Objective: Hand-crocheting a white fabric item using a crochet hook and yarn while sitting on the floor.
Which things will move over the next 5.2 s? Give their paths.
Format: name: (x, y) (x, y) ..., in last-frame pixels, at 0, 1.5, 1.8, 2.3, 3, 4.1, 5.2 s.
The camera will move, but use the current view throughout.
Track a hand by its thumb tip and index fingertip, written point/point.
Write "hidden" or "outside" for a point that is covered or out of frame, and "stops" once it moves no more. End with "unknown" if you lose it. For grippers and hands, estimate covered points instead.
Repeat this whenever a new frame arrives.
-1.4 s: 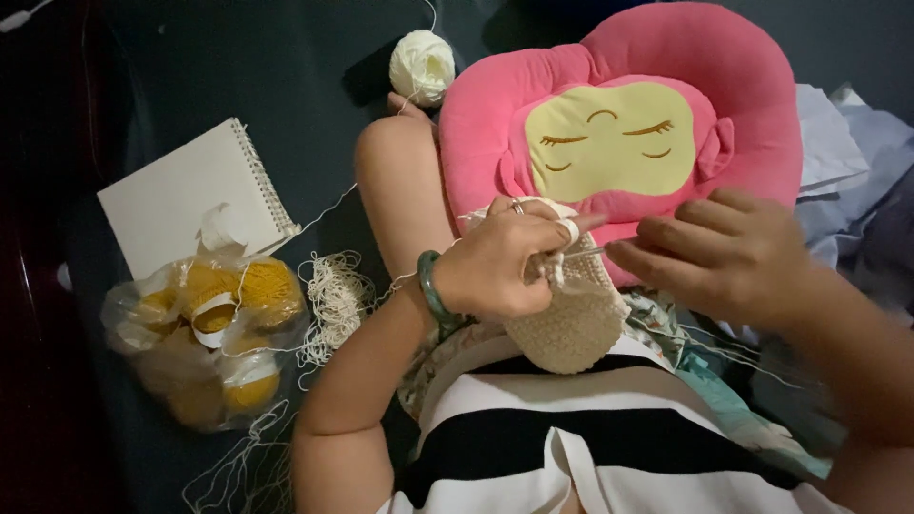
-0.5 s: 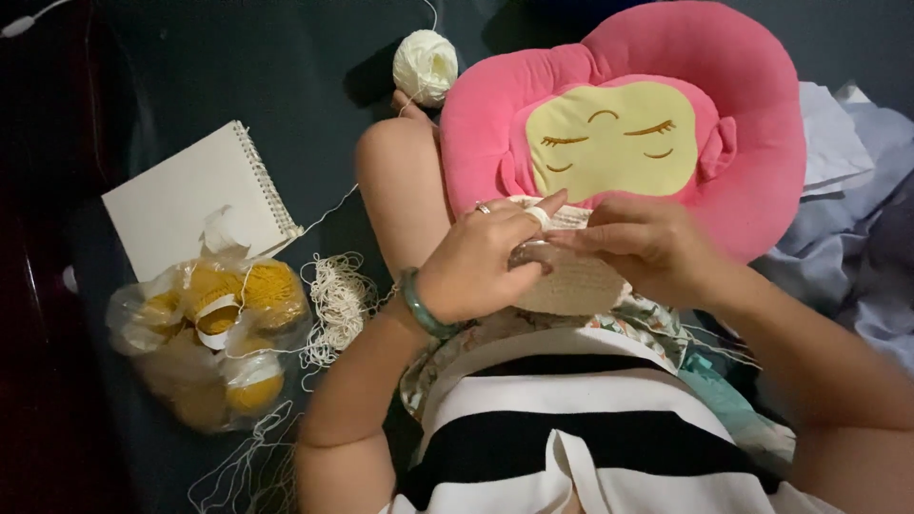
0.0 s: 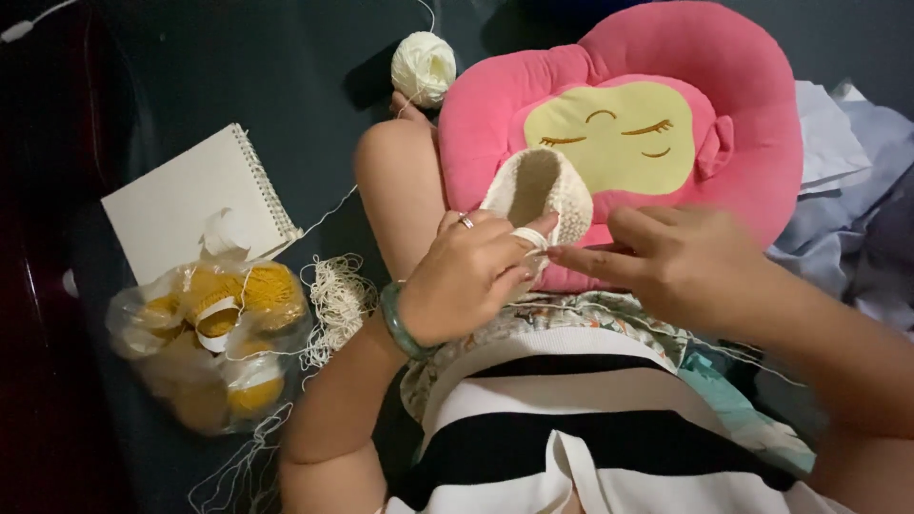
cream crocheted piece: (540, 207) (576, 180) (552, 201) (557, 219) (561, 231) (571, 284) (549, 198)
pink-handled crochet hook: (583, 250) (576, 234) (571, 240) (587, 255) (608, 257) (619, 259) (575, 247)
left hand: (528, 273)/(543, 250) (544, 243)/(556, 240) (557, 251)/(556, 211) (561, 267)/(558, 260) (554, 261)/(590, 246) (537, 275)/(547, 283) (544, 268)/(566, 229)
right hand: (623, 260)/(562, 247) (585, 244)/(560, 228) (579, 242)/(573, 221) (587, 260)/(584, 249) (620, 251)/(631, 261) (629, 264)/(645, 270) (624, 261)/(584, 249)

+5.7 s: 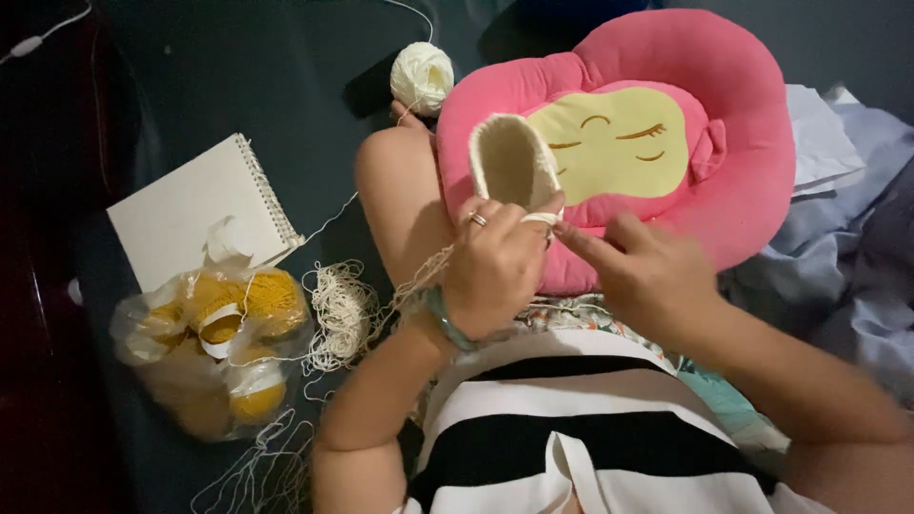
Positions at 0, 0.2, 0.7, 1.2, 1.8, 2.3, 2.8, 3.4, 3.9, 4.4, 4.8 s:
cream crocheted piece: (514, 183) (527, 191) (542, 221) (550, 205) (547, 231) (549, 261) (565, 252) (542, 251) (509, 214) (512, 223) (517, 243)
pink-handled crochet hook: (568, 233) (565, 231) (601, 242) (578, 244) (585, 259) (598, 262) (629, 285) (581, 265) (588, 263) (567, 241) (595, 247)
left hand: (547, 234)/(559, 221) (550, 228)/(542, 206) (542, 255)/(541, 243) (570, 251)/(570, 234) (555, 269)/(565, 257) (529, 282)/(547, 263) (540, 298)/(563, 300) (535, 290)/(574, 238) (537, 270)/(568, 230) (552, 245)/(547, 201) (542, 264)/(550, 231)
right hand: (598, 259)/(559, 231) (573, 235)/(573, 211) (626, 251)/(604, 248) (594, 253)/(578, 229) (606, 263)/(581, 251) (614, 265)/(600, 257) (660, 281)/(645, 280) (622, 286)/(584, 264) (628, 289)/(569, 255) (575, 248)/(575, 220) (618, 260)/(599, 256)

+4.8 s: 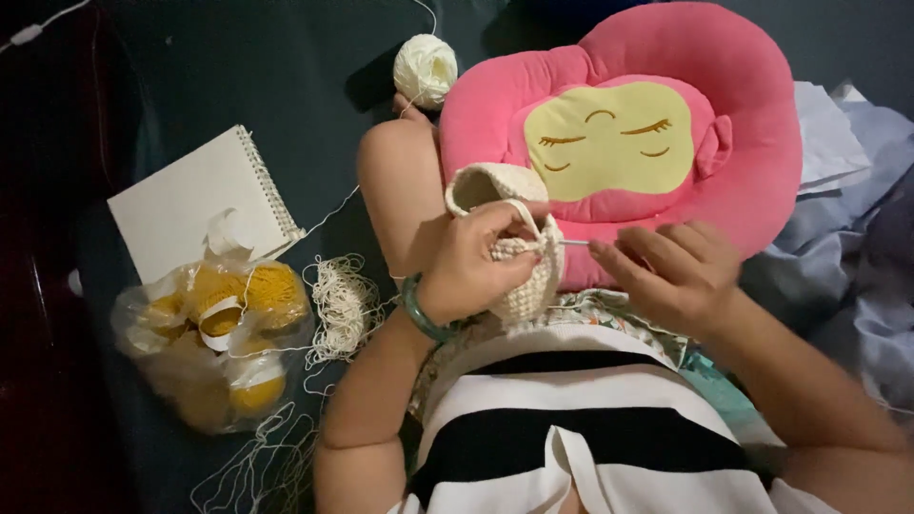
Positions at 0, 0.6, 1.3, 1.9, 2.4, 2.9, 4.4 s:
cream crocheted piece: (514, 240) (528, 231) (529, 251) (550, 247) (535, 284) (502, 223) (512, 243)
pink-handled crochet hook: (593, 244) (577, 249) (596, 257) (613, 283) (563, 272) (586, 264) (605, 253)
left hand: (540, 261)/(548, 227) (570, 261)/(558, 194) (547, 283)/(552, 258) (524, 302)/(549, 295) (547, 301)/(565, 267) (533, 276)/(578, 233) (541, 268)/(555, 246)
right hand: (616, 257)/(597, 253) (591, 257)/(574, 230) (620, 262)/(596, 256) (622, 283)/(632, 286) (604, 282)/(566, 269) (624, 286)/(568, 262) (625, 264)/(612, 253)

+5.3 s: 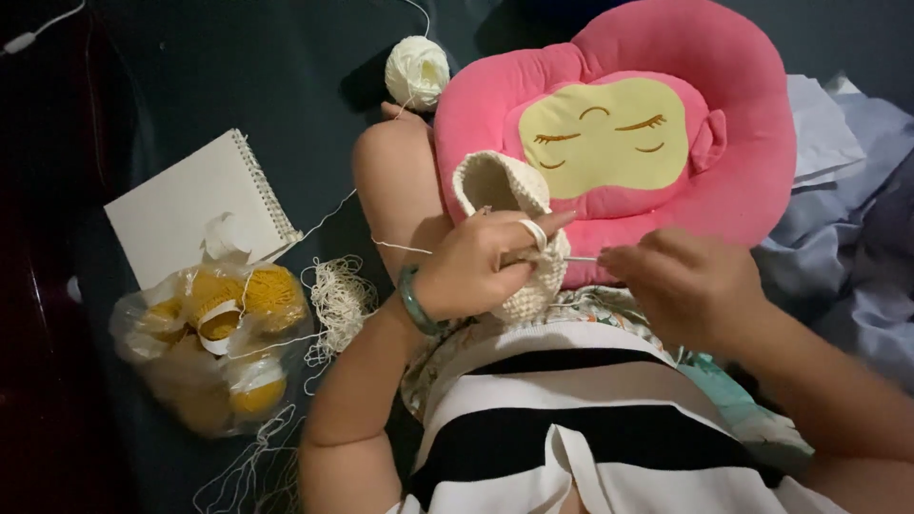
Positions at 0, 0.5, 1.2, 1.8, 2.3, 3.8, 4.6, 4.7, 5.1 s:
cream crocheted piece: (514, 231) (534, 238) (532, 267) (551, 245) (555, 280) (538, 272) (547, 282) (542, 282) (539, 284)
pink-handled crochet hook: (604, 260) (585, 248) (604, 261) (620, 274) (580, 243) (579, 262) (579, 273) (574, 276) (571, 266)
left hand: (525, 269)/(570, 229) (565, 258)/(572, 222) (537, 290)/(527, 280) (532, 296)/(594, 269) (562, 275)/(569, 258) (520, 218)/(521, 236) (532, 321)/(519, 248) (535, 307)/(542, 259) (522, 262)/(520, 259)
right hand: (625, 269)/(608, 253) (595, 262)/(571, 229) (624, 260)/(611, 254) (638, 264)/(633, 271) (609, 253)/(582, 222) (566, 292)/(557, 278) (585, 300)/(567, 280) (583, 299)/(564, 279) (570, 279)/(558, 257)

